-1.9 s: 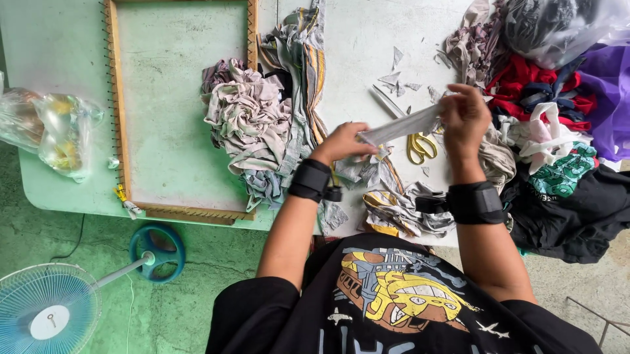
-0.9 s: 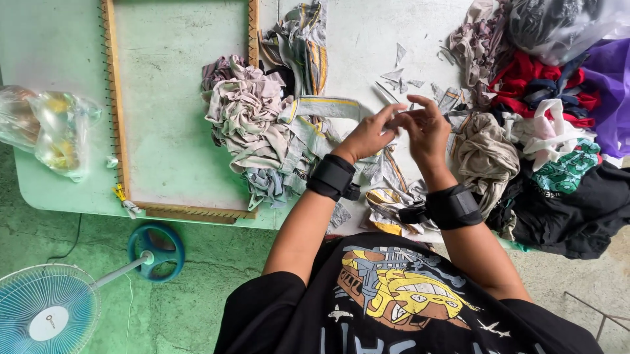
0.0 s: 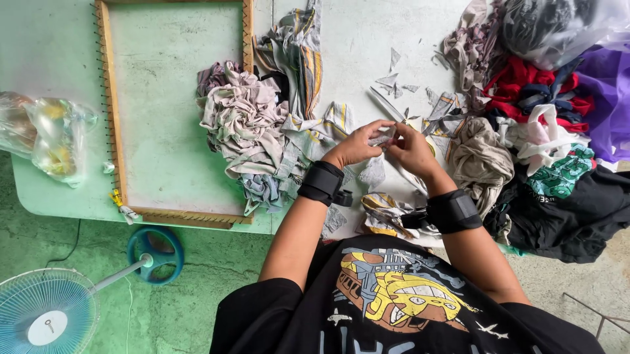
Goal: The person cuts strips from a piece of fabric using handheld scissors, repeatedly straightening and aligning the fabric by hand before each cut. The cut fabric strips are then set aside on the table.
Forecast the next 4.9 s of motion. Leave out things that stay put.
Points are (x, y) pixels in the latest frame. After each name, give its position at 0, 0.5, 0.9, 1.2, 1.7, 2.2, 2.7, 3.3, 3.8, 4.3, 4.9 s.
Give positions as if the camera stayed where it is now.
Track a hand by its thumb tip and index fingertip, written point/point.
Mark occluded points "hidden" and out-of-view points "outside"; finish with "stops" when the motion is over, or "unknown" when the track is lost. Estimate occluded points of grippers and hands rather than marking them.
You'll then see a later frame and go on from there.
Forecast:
long grey fabric strip with yellow stripes: (386, 138) (403, 131) (376, 126) (354, 117) (359, 119) (369, 128) (376, 120) (363, 111) (377, 117) (394, 128) (368, 120)
left hand: (383, 146)/(396, 126) (349, 137)/(346, 138) (341, 125)/(337, 128) (335, 121)/(339, 120) (316, 112)/(310, 111) (345, 109)/(337, 105) (378, 124)/(375, 122) (367, 110)/(360, 114) (374, 122)/(373, 119) (379, 131)/(388, 113) (358, 156)/(378, 151)
right hand: (390, 146)/(387, 137) (483, 120)/(481, 119) (418, 142)/(416, 122) (373, 138)/(366, 107) (412, 134)/(411, 135) (410, 156)/(413, 153) (394, 126)/(388, 99) (372, 117)/(372, 115) (397, 102)/(397, 102) (401, 102)/(402, 102) (411, 120)/(412, 121)

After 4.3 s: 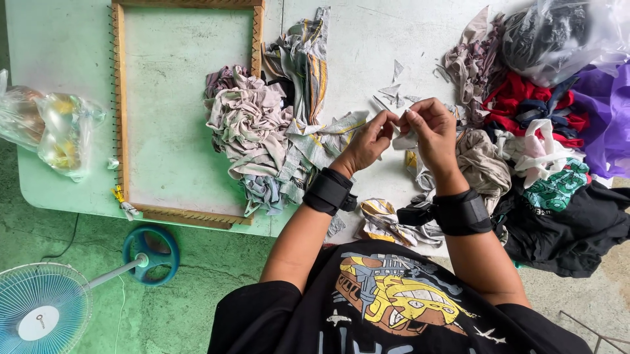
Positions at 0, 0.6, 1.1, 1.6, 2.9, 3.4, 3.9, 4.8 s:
long grey fabric strip with yellow stripes: (402, 138) (376, 129) (408, 133) (393, 140) (416, 128) (411, 126) (399, 129) (395, 130)
left hand: (386, 140)/(396, 123) (363, 164)/(382, 160) (395, 138)/(391, 119) (399, 142)/(396, 125) (414, 132)/(419, 121) (407, 126)/(409, 126) (394, 127)/(393, 128) (390, 129)/(391, 127)
right hand: (410, 113)/(411, 113) (419, 131)/(419, 132) (422, 126)/(420, 129) (421, 124)/(419, 125) (425, 117)/(428, 117) (426, 115)/(428, 116) (409, 121)/(410, 122) (400, 127)/(403, 128)

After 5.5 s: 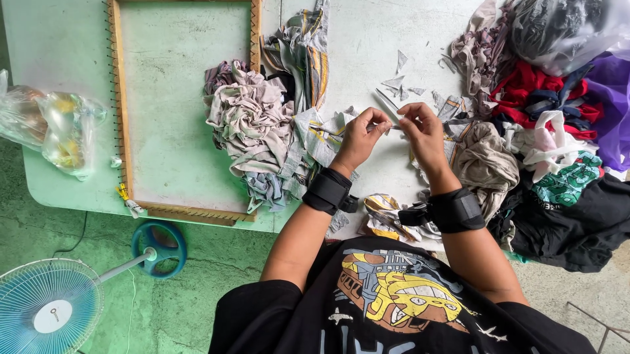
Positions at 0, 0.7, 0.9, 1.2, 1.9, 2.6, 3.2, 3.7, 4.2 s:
long grey fabric strip with yellow stripes: (396, 127) (390, 136) (388, 134) (395, 133) (389, 135) (388, 137) (390, 136) (390, 130) (390, 139)
left hand: (389, 125)/(387, 123) (383, 127)/(385, 129) (383, 125)/(385, 126) (391, 131)/(391, 130) (387, 136)/(387, 136) (386, 136)/(384, 136) (388, 136)/(387, 134) (389, 128)/(391, 132) (388, 135)/(391, 140)
right hand: (400, 120)/(400, 114) (384, 146)/(384, 140) (388, 140)/(390, 138) (396, 128)/(397, 129) (392, 136)/(392, 128) (390, 133)/(389, 131) (393, 136)/(396, 135) (394, 130)/(396, 127) (394, 140)/(395, 138)

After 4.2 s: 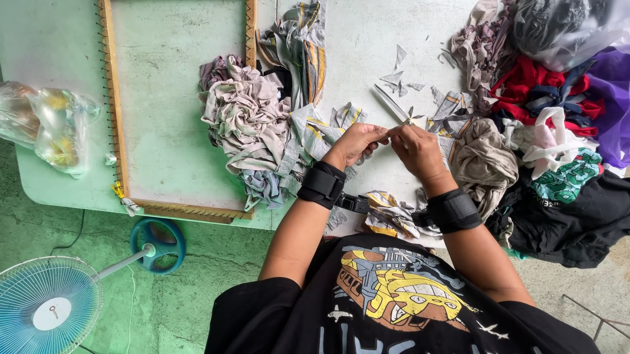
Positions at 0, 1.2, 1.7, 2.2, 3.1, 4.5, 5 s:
long grey fabric strip with yellow stripes: (389, 135) (386, 141) (381, 139) (388, 144) (386, 142) (380, 141) (372, 148)
left hand: (386, 131)/(389, 136) (384, 133)/(377, 135) (373, 138)/(368, 141) (386, 139)/(385, 152) (388, 143)/(389, 153) (342, 132)/(338, 131) (360, 127)/(359, 125)
right hand: (392, 136)/(393, 135) (385, 145)/(385, 154) (391, 144)/(390, 149) (387, 151)/(398, 149) (389, 147)/(387, 139) (415, 158)/(409, 146) (420, 154)/(419, 149)

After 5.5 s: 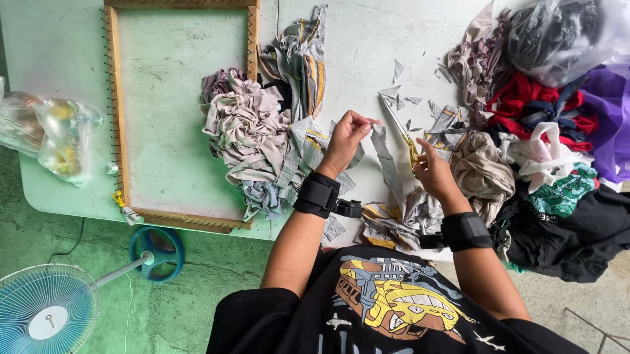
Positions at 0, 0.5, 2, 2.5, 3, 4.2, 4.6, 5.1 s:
gold-handled scissors: (406, 137) (397, 144) (413, 126) (408, 103) (407, 109) (402, 142) (413, 137) (400, 139)
long grey fabric strip with yellow stripes: (384, 152) (381, 147) (382, 145) (387, 145) (391, 140) (374, 141) (363, 149) (393, 155)
left hand: (370, 126)/(369, 124) (380, 116)/(380, 118) (371, 127)/(367, 127) (387, 140)/(402, 118) (380, 127)/(382, 122) (358, 146)/(355, 142) (335, 147)/(325, 133) (404, 159)/(398, 147)
right hand: (414, 165)/(417, 140) (396, 182)/(401, 147) (406, 156)/(412, 135) (391, 137)/(405, 111) (396, 143)/(415, 115) (398, 169)/(410, 146) (423, 164)/(423, 140) (396, 168)/(395, 129)

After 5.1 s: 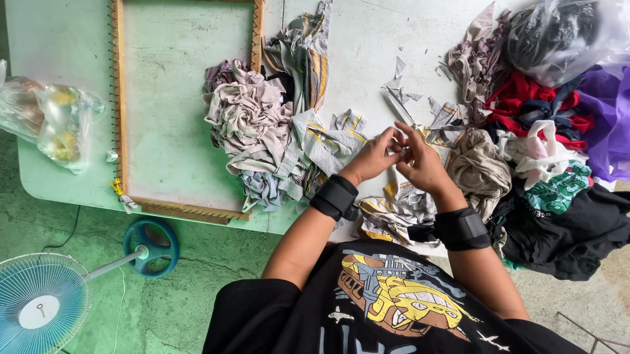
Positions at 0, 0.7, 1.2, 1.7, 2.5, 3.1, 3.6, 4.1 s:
long grey fabric strip with yellow stripes: (396, 149) (408, 157) (389, 152) (392, 147) (368, 142) (398, 140) (400, 129) (371, 120)
left hand: (406, 153)/(401, 141) (337, 135)/(338, 132) (375, 153)/(374, 149) (336, 159)/(332, 162) (372, 136)/(378, 112) (384, 164)/(387, 151) (397, 140)/(392, 119) (373, 101)/(371, 105)
right hand: (398, 162)/(398, 123) (470, 153)/(475, 141) (409, 143)/(407, 146) (456, 128)/(455, 134) (386, 161)/(385, 131) (413, 115)/(415, 102) (398, 127)/(396, 108) (409, 184)/(411, 181)

